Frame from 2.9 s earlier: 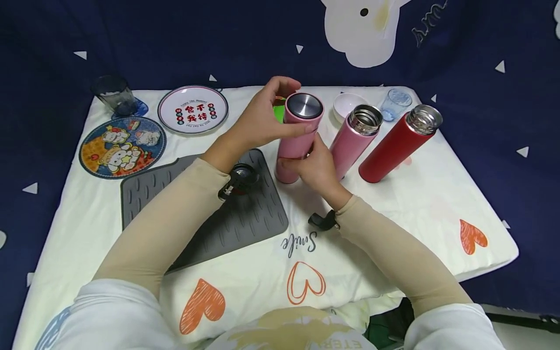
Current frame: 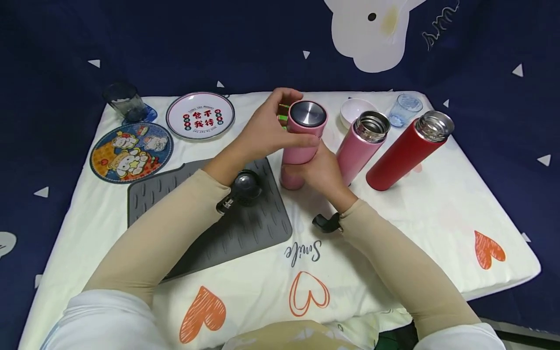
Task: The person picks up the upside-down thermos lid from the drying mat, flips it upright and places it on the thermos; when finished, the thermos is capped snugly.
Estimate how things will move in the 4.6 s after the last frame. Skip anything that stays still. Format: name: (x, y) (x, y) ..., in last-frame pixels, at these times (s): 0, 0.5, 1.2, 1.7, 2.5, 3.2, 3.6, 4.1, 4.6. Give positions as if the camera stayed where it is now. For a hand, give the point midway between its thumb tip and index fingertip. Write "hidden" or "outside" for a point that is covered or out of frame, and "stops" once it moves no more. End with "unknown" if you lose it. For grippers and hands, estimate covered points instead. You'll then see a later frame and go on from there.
pink thermos lid: hidden hidden hidden (207, 198) (237, 199) (289, 200) (293, 193) (285, 186) (340, 171)
pink thermos: (361, 147) (361, 147) (361, 147) (361, 147) (361, 147) (361, 147) (361, 147) (356, 153) (332, 211)
left hand: (306, 116) (307, 116) (297, 121) (198, 198) (231, 206) (290, 209) (295, 198) (286, 188) (341, 178)
right hand: (285, 154) (284, 155) (286, 155) (315, 207) (264, 202) (292, 212) (341, 196) (336, 166) (314, 219)

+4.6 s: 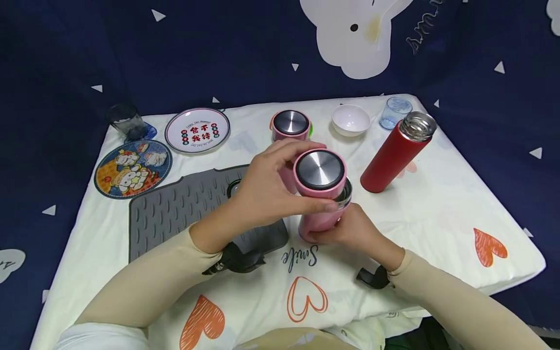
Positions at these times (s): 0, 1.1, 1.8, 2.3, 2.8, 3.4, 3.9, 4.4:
pink thermos lid: (319, 173) (334, 178) stops
left hand: (321, 179) (330, 180) (327, 180) (333, 179) stops

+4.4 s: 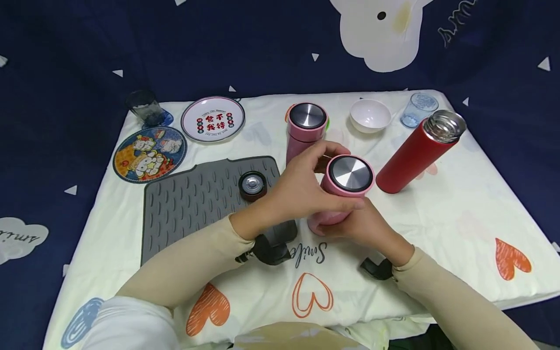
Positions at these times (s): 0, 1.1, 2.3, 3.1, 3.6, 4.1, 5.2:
pink thermos lid: (349, 176) (348, 181) (373, 129) (373, 123) stops
red thermos lid: (252, 186) (252, 186) (252, 186) (253, 187) (280, 211) (305, 220) (298, 204)
pink thermos: (331, 207) (330, 215) (355, 162) (356, 153) stops
left hand: (350, 180) (346, 178) (272, 205) (247, 188) (274, 214) (304, 223) (300, 210)
right hand: (315, 217) (315, 218) (336, 170) (347, 170) (308, 226) (302, 220) (445, 149)

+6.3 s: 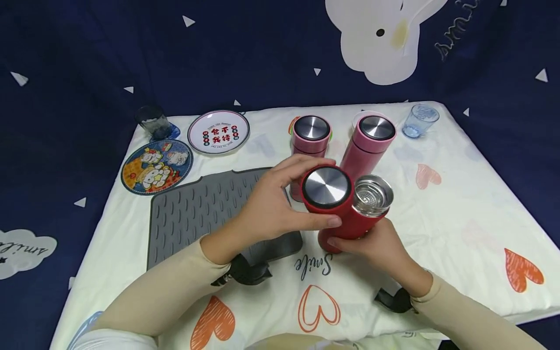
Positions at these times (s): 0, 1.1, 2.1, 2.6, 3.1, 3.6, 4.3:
red thermos lid: (327, 190) (362, 190) stops
red thermos: (354, 217) (343, 217) stops
left hand: (332, 195) (355, 190) (351, 188) (354, 189) (355, 191) (358, 195) (361, 193)

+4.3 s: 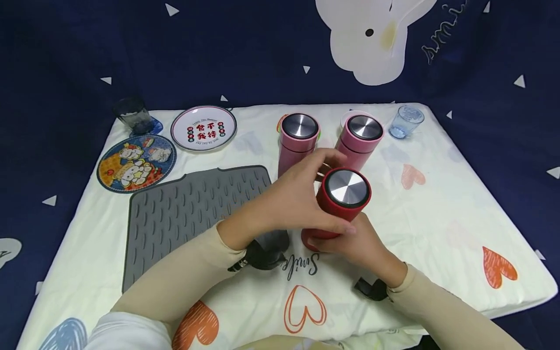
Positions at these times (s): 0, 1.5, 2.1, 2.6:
red thermos lid: (346, 191) (348, 192) (410, 180) (428, 135)
red thermos: (329, 217) (329, 219) (384, 204) (401, 164)
left hand: (348, 194) (346, 194) (300, 228) (268, 255)
right hand: (307, 225) (311, 226) (357, 213) (376, 175)

